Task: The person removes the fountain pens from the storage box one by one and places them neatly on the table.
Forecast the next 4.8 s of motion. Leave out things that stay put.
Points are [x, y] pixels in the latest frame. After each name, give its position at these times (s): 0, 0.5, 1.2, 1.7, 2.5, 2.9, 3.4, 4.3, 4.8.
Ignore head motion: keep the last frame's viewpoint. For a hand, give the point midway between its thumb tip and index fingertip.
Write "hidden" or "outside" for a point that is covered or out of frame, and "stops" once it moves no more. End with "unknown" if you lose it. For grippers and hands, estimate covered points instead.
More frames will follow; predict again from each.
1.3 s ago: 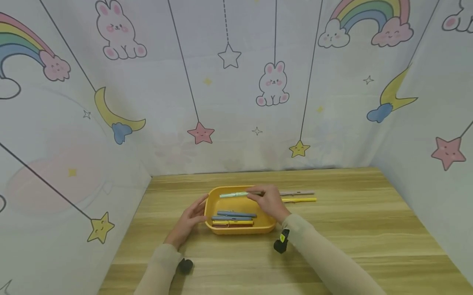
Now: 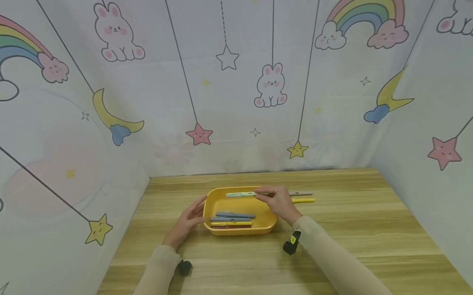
mint green fountain pen: [246, 194] [262, 191] [282, 192] [292, 195] [296, 205] stops
right hand: [250, 192] [267, 190] [288, 191] [297, 195] [299, 204] stops

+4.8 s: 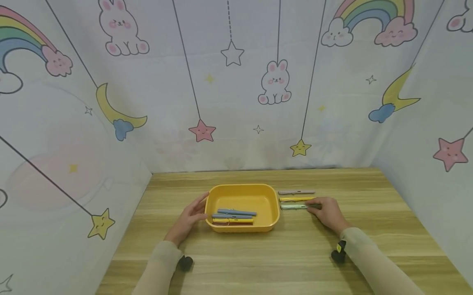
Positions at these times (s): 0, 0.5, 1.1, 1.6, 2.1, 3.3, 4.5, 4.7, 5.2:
blue fountain pen: [237, 212] [237, 212] [237, 212] [237, 212] [237, 212] [238, 212] [237, 207] [237, 205] [236, 201]
right hand: [301, 205] [296, 196] [271, 185] [254, 184] [242, 192] [240, 209] [240, 206] [240, 205] [238, 200]

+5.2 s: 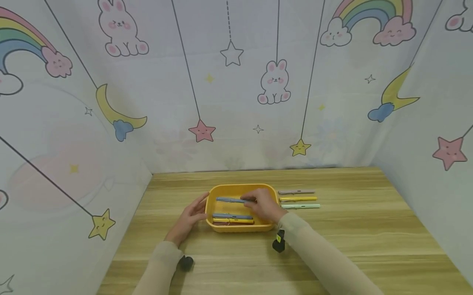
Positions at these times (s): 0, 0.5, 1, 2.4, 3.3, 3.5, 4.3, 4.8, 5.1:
blue fountain pen: [236, 201] [239, 198] [244, 197] [280, 192] [302, 199] [304, 201] [303, 211] [302, 216] [302, 215]
right hand: [238, 200] [241, 197] [247, 196] [283, 191] [304, 198] [307, 200] [305, 210] [302, 213] [302, 214]

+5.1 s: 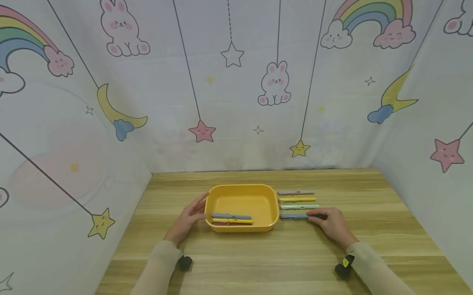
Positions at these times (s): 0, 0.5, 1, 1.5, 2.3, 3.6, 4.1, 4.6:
right hand: [302, 215] [302, 214] [302, 213] [302, 213] [298, 204] [243, 193] [234, 203] [234, 212]

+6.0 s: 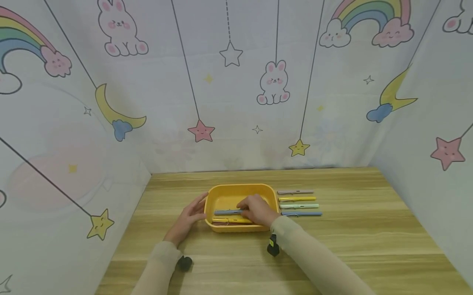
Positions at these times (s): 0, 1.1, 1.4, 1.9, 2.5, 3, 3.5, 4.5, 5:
blue fountain pen: [234, 211] [237, 201] [238, 198] [240, 196] [245, 196] [249, 194] [259, 194] [286, 200] [301, 206]
right hand: [234, 208] [237, 199] [239, 196] [240, 195] [246, 195] [251, 193] [262, 194] [290, 200] [302, 205]

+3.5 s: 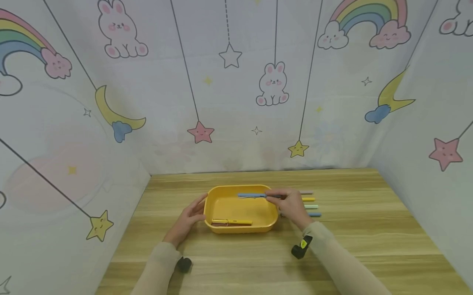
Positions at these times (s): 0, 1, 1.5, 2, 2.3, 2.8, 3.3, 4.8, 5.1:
blue fountain pen: [258, 195] [286, 201] [300, 207] [303, 216] [303, 219] stops
right hand: [261, 195] [289, 201] [301, 206] [305, 214] [304, 217] [303, 222] [303, 224] [303, 220] [303, 214]

